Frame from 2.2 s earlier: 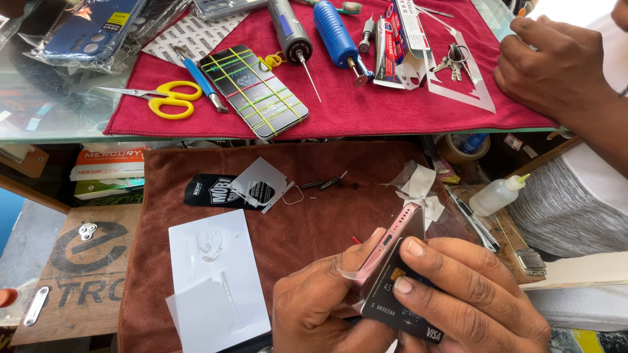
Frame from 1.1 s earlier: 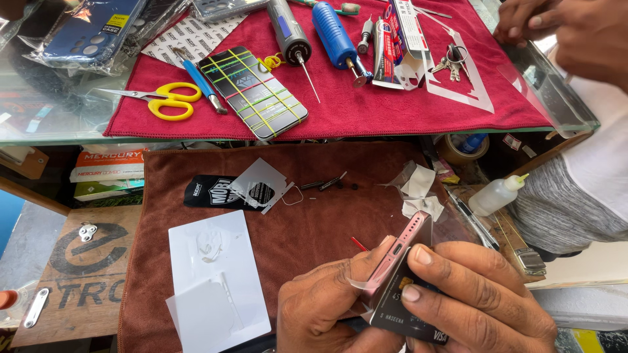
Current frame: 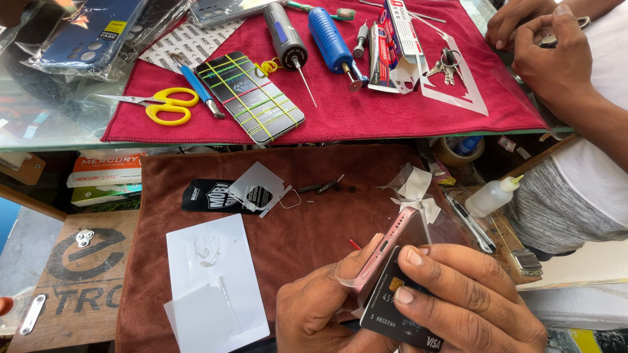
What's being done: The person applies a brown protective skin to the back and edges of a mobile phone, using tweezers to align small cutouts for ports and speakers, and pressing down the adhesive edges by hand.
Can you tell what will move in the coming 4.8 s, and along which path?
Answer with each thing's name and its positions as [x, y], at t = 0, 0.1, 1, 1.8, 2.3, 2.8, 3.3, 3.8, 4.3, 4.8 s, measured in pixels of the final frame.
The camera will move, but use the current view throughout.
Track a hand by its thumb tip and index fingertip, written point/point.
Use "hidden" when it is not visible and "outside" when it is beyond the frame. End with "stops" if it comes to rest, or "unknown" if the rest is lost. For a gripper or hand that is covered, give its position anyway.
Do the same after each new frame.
rose-brown phone with protective film: [391, 257] [393, 257] [396, 258] [399, 259] [402, 258] [400, 256] [404, 260] [392, 265] stops
black Visa card: [405, 299] [407, 299] [403, 308] [399, 316] [397, 319] [389, 324] [393, 324] [418, 295] stops
right hand: [400, 323]/[406, 289] [404, 329]/[406, 292] [410, 323]/[404, 303] [412, 330]/[403, 307] [414, 330]/[408, 313] [407, 326]/[404, 315] [412, 326]/[410, 314] [407, 320]/[416, 286] [403, 316]/[416, 285] [400, 315]/[413, 283]

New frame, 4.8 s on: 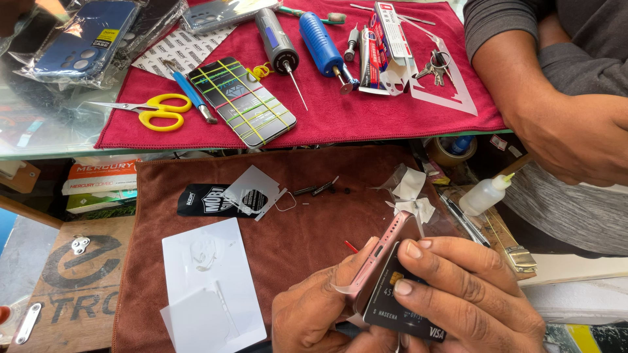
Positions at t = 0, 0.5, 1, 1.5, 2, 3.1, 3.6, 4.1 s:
rose-brown phone with protective film: [384, 266] [385, 267] [384, 268] [386, 268] [388, 268] [392, 267] [382, 280] [380, 275]
black Visa card: [407, 294] [407, 296] [407, 297] [407, 298] [403, 304] [404, 305] [440, 305] [344, 198]
left hand: [398, 308]/[377, 237] [395, 311]/[379, 240] [400, 314]/[377, 241] [396, 310]/[379, 243] [397, 307]/[380, 243] [397, 309]/[378, 245] [387, 295]/[368, 235] [356, 262]/[368, 236]
right hand: [394, 313]/[405, 282] [391, 312]/[405, 283] [398, 321]/[409, 286] [395, 327]/[403, 287] [403, 327]/[403, 294] [407, 324]/[403, 296] [426, 303]/[452, 270] [352, 215]/[346, 188]

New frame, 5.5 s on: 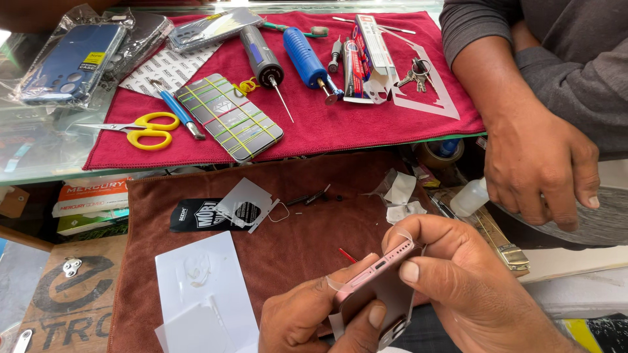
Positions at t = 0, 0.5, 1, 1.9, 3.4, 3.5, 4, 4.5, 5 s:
rose-brown phone with protective film: [380, 296] [381, 293] [384, 289] [382, 288] [387, 288] [388, 287] [387, 287] [392, 310] [382, 310]
left hand: [380, 308]/[375, 260] [382, 305]/[376, 257] [386, 309]/[381, 263] [387, 306]/[379, 257] [388, 303]/[384, 261] [388, 303]/[384, 261] [383, 306]/[379, 261] [362, 307]/[359, 261] [359, 291]/[350, 281]
right hand: [409, 265]/[400, 260] [409, 263]/[397, 262] [406, 280]/[399, 265] [401, 276]/[394, 264] [408, 279]/[396, 261] [410, 280]/[395, 258] [407, 275]/[393, 259] [408, 307]/[405, 285] [386, 300]/[390, 283]

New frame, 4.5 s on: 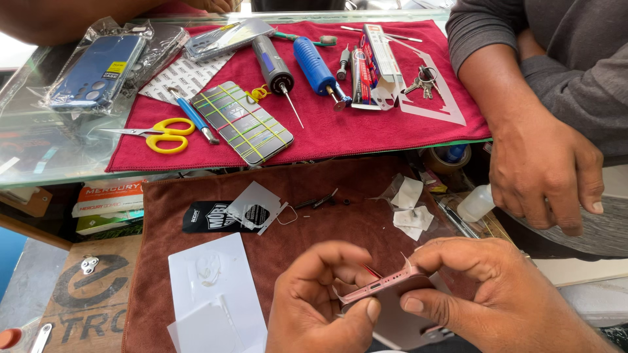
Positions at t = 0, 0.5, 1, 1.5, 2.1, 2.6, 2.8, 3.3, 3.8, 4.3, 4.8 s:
rose-brown phone with protective film: [397, 310] [387, 310] [380, 291] [368, 273] [376, 298] [375, 299] [371, 296] [372, 301] [352, 267] [360, 255] [406, 268]
left hand: [368, 307]/[365, 262] [365, 291]/[356, 282] [365, 276]/[354, 262] [361, 270]/[357, 241] [378, 301]/[379, 258] [372, 305]/[379, 261] [365, 298]/[370, 252] [370, 303]/[375, 260] [336, 269]/[327, 218] [283, 254]/[285, 205] [379, 316]/[384, 276]
right hand: [413, 308]/[410, 286] [391, 300]/[395, 285] [399, 250]/[391, 252] [394, 273]/[387, 255] [409, 275]/[411, 260] [425, 264]/[407, 268] [425, 257]/[404, 260] [409, 293]/[403, 281] [484, 255]/[411, 222] [410, 258]/[421, 238] [444, 239]/[420, 218]

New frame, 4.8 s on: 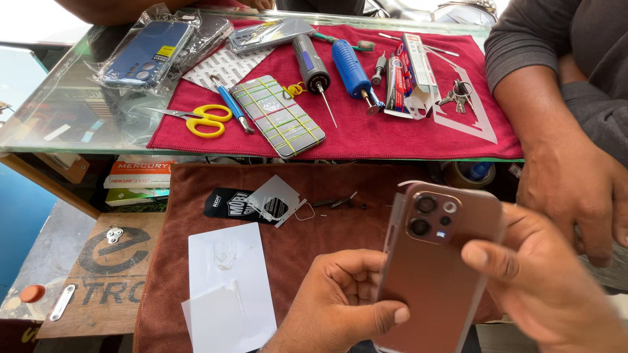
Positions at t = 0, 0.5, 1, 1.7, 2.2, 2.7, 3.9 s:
rose-brown phone with protective film: [435, 273] [441, 246] [434, 252] [442, 244] [446, 246] [431, 260] [433, 247]
left hand: [406, 315]/[413, 277] [396, 282]/[406, 268] [389, 272]/[422, 264] [396, 271]/[396, 275] [377, 263]/[414, 263] [387, 272]/[391, 268] [416, 303]/[414, 237]
right hand: [476, 249]/[451, 226] [453, 284]/[441, 267] [455, 278]/[432, 253] [456, 274]/[439, 245] [463, 273]/[436, 245] [445, 298]/[438, 275] [453, 268]/[430, 247]

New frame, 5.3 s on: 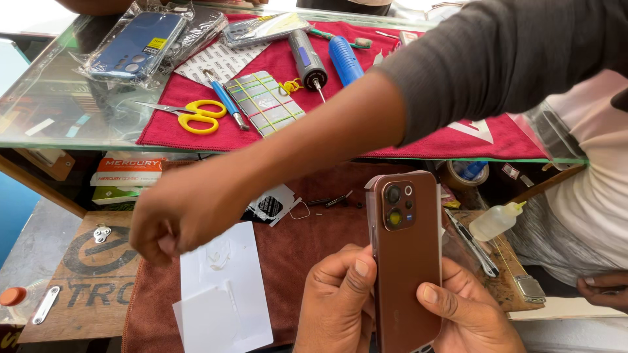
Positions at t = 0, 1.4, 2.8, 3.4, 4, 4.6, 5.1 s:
rose-brown phone with protective film: [407, 263] [407, 271] [406, 283] [411, 283] [406, 282] [406, 291] [401, 290]
left hand: [364, 255]/[389, 261] [353, 251]/[381, 254] [372, 262]/[380, 247] [367, 260]/[374, 257] [359, 251]/[363, 252] [346, 246]/[360, 265] [337, 232]/[356, 258]
right hand: [427, 285]/[401, 256] [430, 292]/[398, 267] [425, 299]/[393, 272] [426, 304]/[400, 279] [428, 308]/[414, 292] [427, 315]/[409, 297] [421, 312]/[412, 293]

